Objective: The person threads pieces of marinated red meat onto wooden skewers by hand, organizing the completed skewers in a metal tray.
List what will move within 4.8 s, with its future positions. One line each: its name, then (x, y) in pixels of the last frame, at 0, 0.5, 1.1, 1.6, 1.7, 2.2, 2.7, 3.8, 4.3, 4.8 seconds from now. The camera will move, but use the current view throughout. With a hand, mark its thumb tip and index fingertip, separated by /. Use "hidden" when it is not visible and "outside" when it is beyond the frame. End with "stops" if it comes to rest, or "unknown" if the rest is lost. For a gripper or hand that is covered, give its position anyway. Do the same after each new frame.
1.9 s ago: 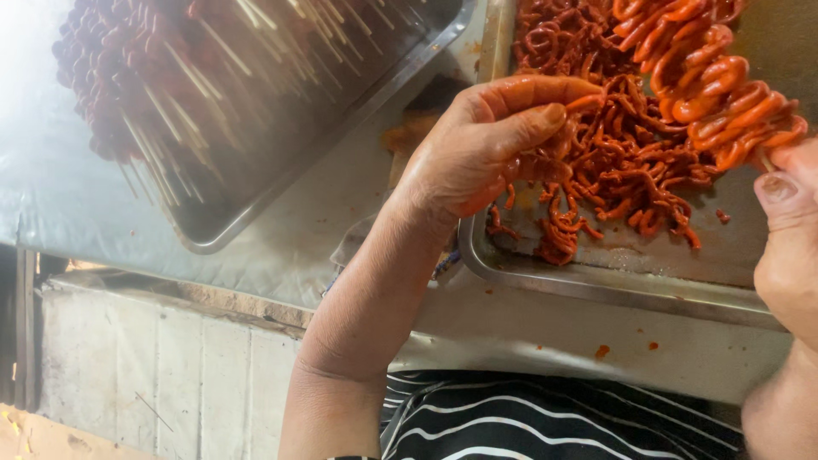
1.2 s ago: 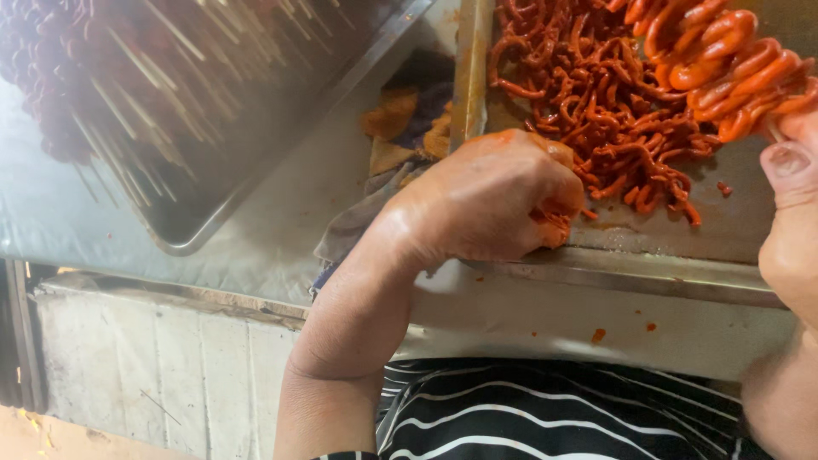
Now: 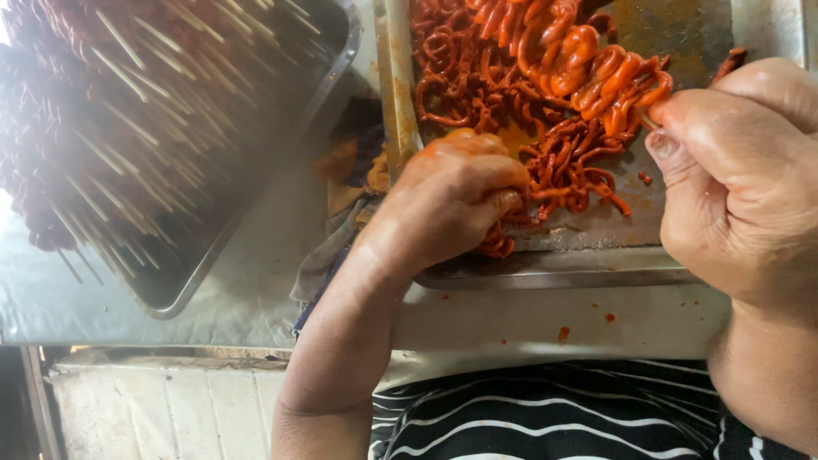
skewer loaded with red meat: (569, 54) (578, 53) (581, 60) (581, 66) (585, 66) (590, 72) (601, 68) (594, 65) (608, 34) (593, 55)
short strip of red marinated meat: hidden hidden hidden hidden hidden hidden hidden hidden (488, 120) (443, 113)
left hand: (513, 193)/(525, 175) (492, 157)/(487, 141) (520, 188)/(507, 175) (520, 188)/(521, 164) (526, 193)/(537, 152) (484, 184)/(500, 165) (509, 166)/(508, 158) (522, 192)/(539, 181) (471, 130)/(486, 104) (413, 109)/(433, 78)
right hand: (661, 141)/(666, 129) (659, 141)/(662, 128) (656, 146)/(658, 132) (653, 146)/(654, 133) (653, 146)/(655, 132) (661, 147)/(661, 134) (667, 146)/(667, 133) (678, 150)/(674, 134) (701, 154)/(696, 140) (698, 160)/(696, 155)

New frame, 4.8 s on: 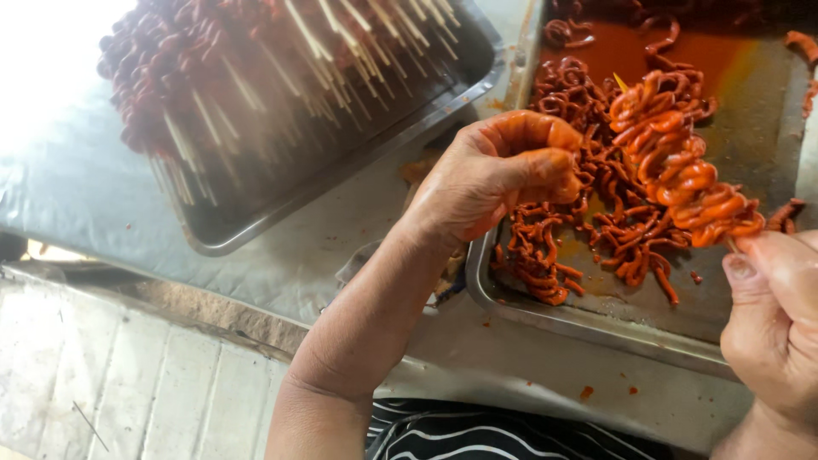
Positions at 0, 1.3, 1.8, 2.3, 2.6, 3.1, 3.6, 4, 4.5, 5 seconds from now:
skewer loaded with red meat: (677, 166) (645, 192) (645, 185) (649, 178) (651, 174) (643, 170) (636, 178) (638, 182) (630, 193) (631, 187)
short strip of red marinated meat: (575, 166) (553, 118) (567, 119) (580, 121) (577, 115) (546, 94) (559, 107) (567, 123) (560, 147) (561, 140)
left hand: (558, 154)/(572, 138) (521, 116)/(544, 96) (533, 125)/(548, 100) (553, 124)/(545, 69) (526, 117)/(543, 100) (519, 114)/(532, 89) (534, 127)/(538, 104) (543, 139)/(548, 116) (543, 160)/(563, 117) (539, 130)/(541, 102)
right hand: (744, 268)/(743, 263) (725, 272)/(723, 257) (727, 271)/(725, 261) (712, 257)/(712, 255) (716, 255)/(715, 247) (720, 263)/(719, 255) (725, 258)/(725, 255) (733, 262)/(727, 253) (724, 263)/(729, 261) (716, 256)/(707, 247)

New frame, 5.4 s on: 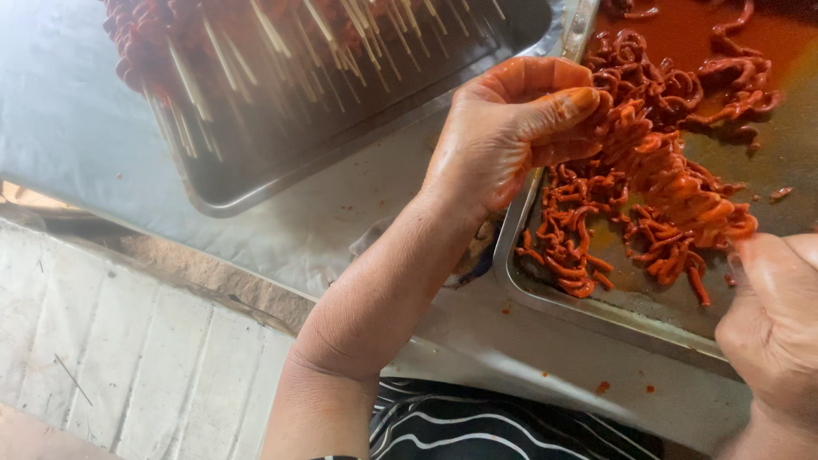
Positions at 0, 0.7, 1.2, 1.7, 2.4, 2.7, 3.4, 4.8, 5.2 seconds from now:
skewer loaded with red meat: (667, 176) (666, 172) (670, 176) (690, 170) (682, 138) (777, 123) (794, 97) outside outside
short strip of red marinated meat: (607, 112) (631, 97) (645, 104) (654, 87) (656, 56) (761, 13) outside hidden hidden
left hand: (575, 93)/(580, 74) (601, 90)/(602, 74) (616, 101)/(624, 71) (616, 97)/(635, 71) (616, 148)/(652, 102) (618, 197)/(650, 165) (636, 262)/(673, 188) (680, 225)/(702, 172) (670, 230)/(677, 203)
right hand: (748, 264)/(733, 251) (708, 255)/(718, 251) (722, 250)/(732, 252) (740, 248)/(749, 244) (748, 259)/(753, 239) outside/(812, 256) (780, 250)/(765, 217) outside outside

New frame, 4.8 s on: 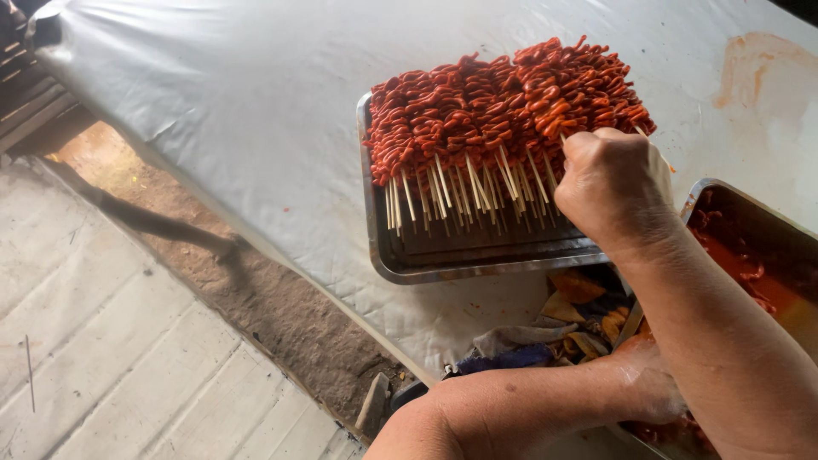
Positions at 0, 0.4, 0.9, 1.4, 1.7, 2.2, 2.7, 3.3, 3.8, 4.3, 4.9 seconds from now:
long strip of red marinated meat: hidden hidden hidden hidden hidden hidden hidden hidden outside (791, 367) (800, 359)
left hand: (722, 400)/(737, 364) (713, 402)/(714, 381) (678, 405)/(696, 367) (692, 399)/(715, 361) (694, 399)/(717, 360) (725, 357)/(744, 360) (795, 373)/(815, 371) (723, 379)/(750, 376) outside (788, 364)/(782, 359) (797, 347)/(789, 343)
right hand: (577, 150)/(571, 159) (572, 152)/(572, 159) outside outside outside outside outside outside outside outside outside

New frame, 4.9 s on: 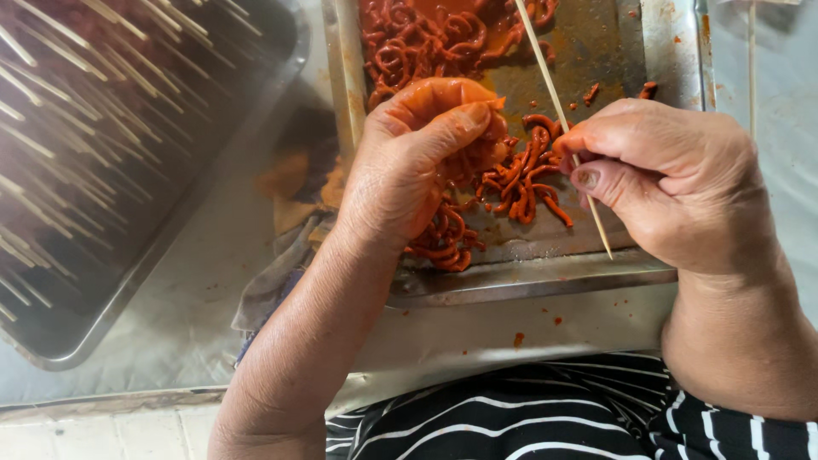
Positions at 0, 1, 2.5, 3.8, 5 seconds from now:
thin bamboo skewer: (561, 118) (531, 147) (539, 139) (531, 151) (523, 158)
long strip of red marinated meat: (493, 112) (470, 99) (496, 103) (490, 112) (477, 119)
left hand: (474, 107)/(483, 98) (441, 101)/(470, 95) (470, 111)/(476, 121) (468, 115)/(476, 93) (465, 122)/(462, 102)
right hand: (578, 169)/(574, 154) (575, 167)/(546, 158) (579, 157)/(547, 153) (574, 161)/(546, 156) (574, 172)/(536, 160)

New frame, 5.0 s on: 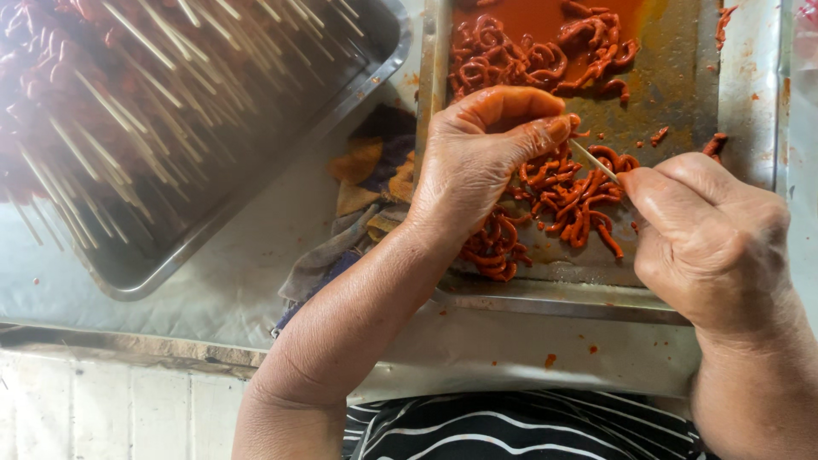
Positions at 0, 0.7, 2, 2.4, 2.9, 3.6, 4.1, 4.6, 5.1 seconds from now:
thin bamboo skewer: (608, 172) (627, 164) (622, 170) (620, 172) (615, 154) (591, 144) (584, 145) (680, 93) (674, 103)
long strip of red marinated meat: (570, 125) (587, 126) (581, 130) (594, 135) (561, 106) (607, 151) (614, 163) (689, 112) (679, 115)
left hand: (559, 127)/(557, 107) (551, 110)/(558, 112) (555, 120)/(567, 104) (576, 131)/(591, 123) (536, 99)/(548, 86) (589, 142)/(595, 136) (600, 159)/(602, 155) (583, 203)/(565, 193) (550, 187)/(543, 178)
right hand: (664, 193)/(630, 175) (667, 172)/(645, 167) (677, 183)/(642, 170) (673, 190)/(639, 172) (677, 185)/(646, 164) (671, 184)/(641, 172) (667, 186)/(647, 182) (735, 162)/(733, 149) (730, 164)/(729, 153)

